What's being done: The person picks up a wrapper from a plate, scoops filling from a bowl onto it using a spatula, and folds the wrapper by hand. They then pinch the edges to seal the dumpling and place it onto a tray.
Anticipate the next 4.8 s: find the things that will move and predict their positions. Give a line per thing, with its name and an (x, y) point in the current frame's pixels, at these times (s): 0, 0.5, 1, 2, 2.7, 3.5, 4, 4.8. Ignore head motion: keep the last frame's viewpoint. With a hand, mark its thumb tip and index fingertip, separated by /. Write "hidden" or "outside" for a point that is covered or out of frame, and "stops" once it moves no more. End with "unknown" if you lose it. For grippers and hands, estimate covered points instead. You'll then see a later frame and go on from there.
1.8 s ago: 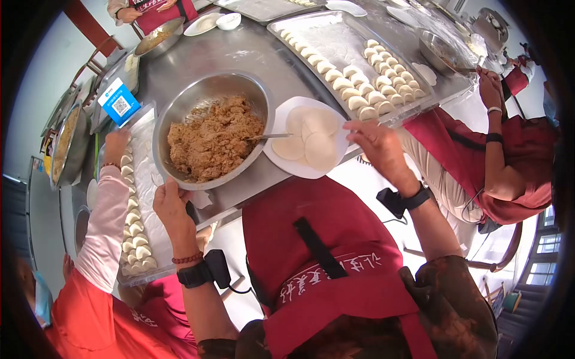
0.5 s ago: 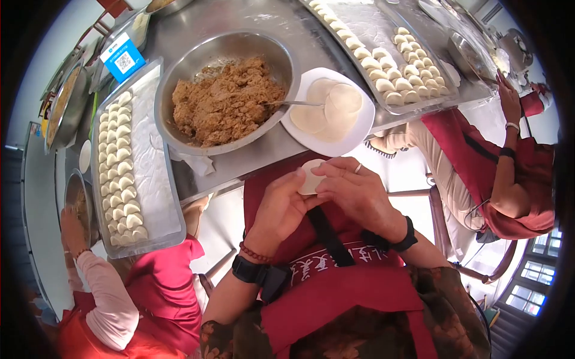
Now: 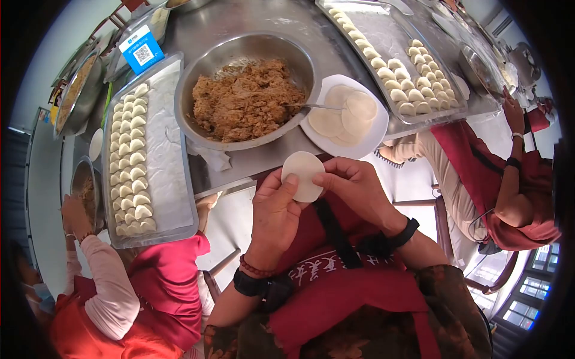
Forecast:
round white dumpling wrapper: (303, 176) (293, 181) (292, 186) (221, 172) (217, 171) (219, 167) (218, 162) (217, 186)
flat metal spatula: (314, 106) (314, 106) (314, 106) (296, 57) (268, 75) (271, 87) (244, 136) (266, 107)
left hand: (292, 175)/(299, 163) (280, 180)/(291, 170) (284, 181)/(295, 171) (195, 165)/(220, 150) (190, 164)/(216, 149) (188, 161)/(217, 144) (173, 157)/(214, 137) (177, 180)/(216, 165)
right hand: (319, 177)/(314, 173) (311, 172)/(310, 172) (299, 171)/(298, 172) (321, 41)/(311, 48) (274, 59)/(270, 72) (290, 59)/(281, 75) (281, 126)/(269, 126) (301, 99)/(287, 98)

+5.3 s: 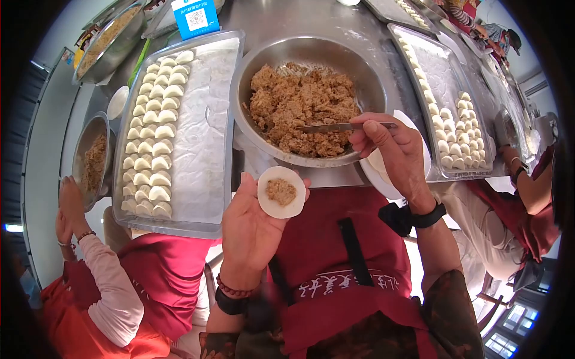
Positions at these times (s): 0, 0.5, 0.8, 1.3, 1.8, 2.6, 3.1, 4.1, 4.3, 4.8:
round white dumpling wrapper: (278, 193) (281, 186) (279, 185) (279, 184) (275, 182) (274, 184) (272, 184) (295, 200) (308, 203) (333, 212)
flat metal spatula: (346, 127) (338, 131) (335, 137) (323, 167) (332, 185) (306, 209) (316, 211) (374, 159) (366, 154) (368, 153)
right hand: (369, 123)/(354, 122) (364, 120)/(346, 123) (363, 125)/(344, 130) (369, 165)/(352, 160) (345, 210)/(341, 193) (322, 236)/(318, 220) (328, 240)/(327, 223) (381, 170)/(379, 159) (370, 162)/(369, 152) (353, 232)/(357, 216)

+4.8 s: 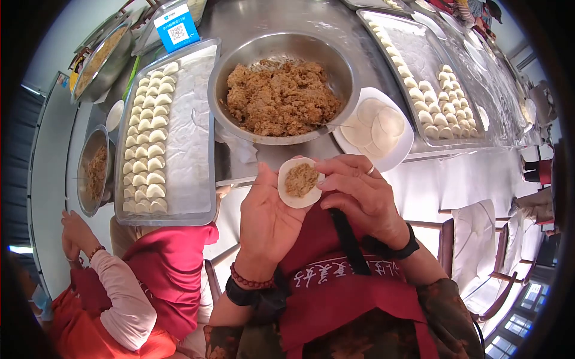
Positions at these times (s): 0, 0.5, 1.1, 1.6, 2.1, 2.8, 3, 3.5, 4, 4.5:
round white dumpling wrapper: (301, 182) (314, 180) (301, 177) (299, 176) (302, 178) (307, 187) (307, 191) (313, 193) (309, 207) (303, 202)
left hand: (255, 166)/(300, 157) (314, 186)/(319, 159) (302, 179)/(304, 156) (291, 187)/(295, 157) (299, 185)/(300, 157) (314, 191)/(304, 154) (315, 193)/(307, 156) (307, 193)/(319, 174) (289, 177)/(322, 178) (277, 178)/(316, 177)
right hand: (326, 202)/(324, 182) (328, 191)/(327, 183) (314, 173)/(314, 149) (321, 175)/(306, 162) (322, 175)/(314, 166) (325, 186)/(313, 175) (327, 182)/(317, 177) (322, 194)/(318, 184) (320, 201)/(315, 192) (315, 203)/(311, 193)

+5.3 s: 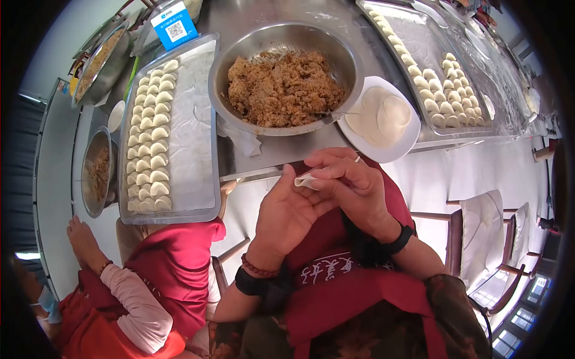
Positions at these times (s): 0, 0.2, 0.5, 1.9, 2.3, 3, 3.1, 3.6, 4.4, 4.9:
round white dumpling wrapper: (307, 181) (306, 184) (305, 189) (321, 184) (325, 186) hidden hidden hidden (331, 184) (330, 181)
left hand: (285, 165)/(320, 164) (287, 167)/(316, 164) (291, 172)/(315, 167) (300, 170)/(322, 169) (305, 173)/(324, 168) (284, 158)/(330, 161) (289, 155)/(334, 160) (289, 158)/(333, 163) (295, 156)/(341, 159) (286, 160)/(331, 156)
right hand: (319, 185)/(318, 175) (315, 188)/(315, 177) (310, 197)/(312, 185) (317, 194)/(317, 177) (319, 196)/(310, 168) (322, 193)/(316, 179) (322, 192)/(316, 178) (325, 188)/(319, 174) (335, 186)/(329, 179) (330, 190)/(325, 170)

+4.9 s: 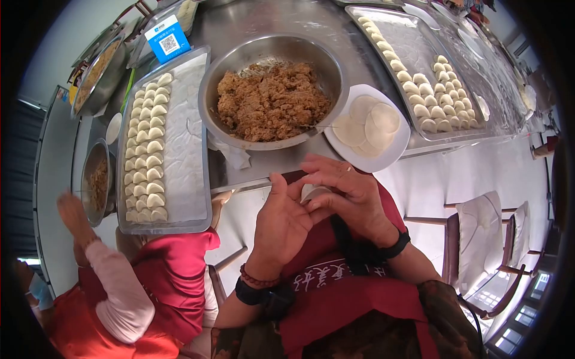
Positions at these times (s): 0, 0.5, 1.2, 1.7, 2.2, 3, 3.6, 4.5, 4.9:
round white dumpling wrapper: (314, 193) (306, 204) (312, 209) (310, 205) (308, 201) (303, 197) (304, 198) (303, 213) (317, 209)
left hand: (271, 174)/(315, 168) (271, 180)/(314, 173) (287, 185)/(318, 181) (291, 189)/(314, 175) (280, 189)/(307, 172) (275, 188)/(300, 172) (276, 184)/(305, 171) (276, 179)/(310, 183) (279, 183)/(312, 187)
right hand: (314, 202)/(308, 183) (313, 205)/(307, 194) (314, 204)/(308, 194) (314, 210)/(307, 195) (314, 202)/(312, 187) (317, 195)/(318, 176) (315, 197)/(311, 184) (307, 217)/(305, 214) (306, 226)/(303, 218)

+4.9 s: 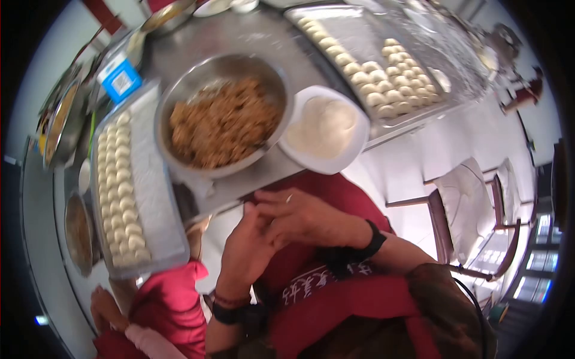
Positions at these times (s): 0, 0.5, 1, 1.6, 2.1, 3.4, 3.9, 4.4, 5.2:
round white dumpling wrapper: (282, 224) (296, 215) (383, 80) (365, 54) (363, 58) stops
round white dumpling wrapper: hidden hidden hidden hidden hidden (326, 110) (286, 178) (285, 204) (271, 217)
left hand: (242, 205)/(276, 202) (251, 183)/(297, 187) (260, 183)/(291, 191) (260, 189)/(282, 193) (261, 188)/(283, 190) (271, 182)/(293, 183) (264, 175)/(290, 164) (282, 205)/(292, 189) (267, 213)/(278, 203)
right hand: (278, 241)/(272, 235) (307, 207)/(301, 201) (376, 76)/(370, 74) (363, 53)/(358, 52) (359, 59)/(353, 57) (344, 121)/(345, 116) (302, 165)/(295, 161) (276, 191)/(271, 190) outside

